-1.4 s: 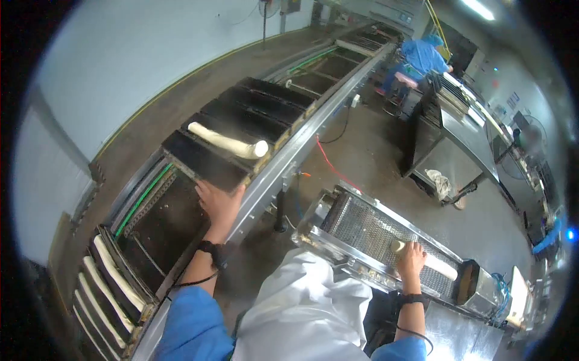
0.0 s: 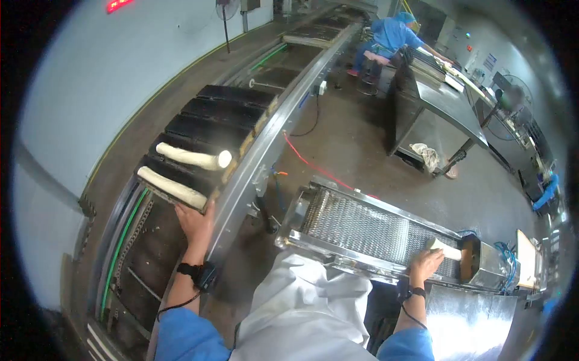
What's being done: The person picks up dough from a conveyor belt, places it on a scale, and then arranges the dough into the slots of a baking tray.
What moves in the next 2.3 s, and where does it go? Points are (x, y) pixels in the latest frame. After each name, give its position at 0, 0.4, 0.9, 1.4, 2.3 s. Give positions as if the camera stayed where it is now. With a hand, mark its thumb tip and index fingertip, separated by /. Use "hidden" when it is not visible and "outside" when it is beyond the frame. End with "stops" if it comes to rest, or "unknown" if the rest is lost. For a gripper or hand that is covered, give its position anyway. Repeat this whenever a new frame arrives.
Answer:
long pale dough roll: (449, 252) (440, 248) (428, 248) (379, 143) (207, 133)
right hand: (428, 253)/(442, 249) (428, 252)/(437, 239) (405, 249)/(406, 241) (426, 123)/(414, 103) (435, 257)/(448, 253)

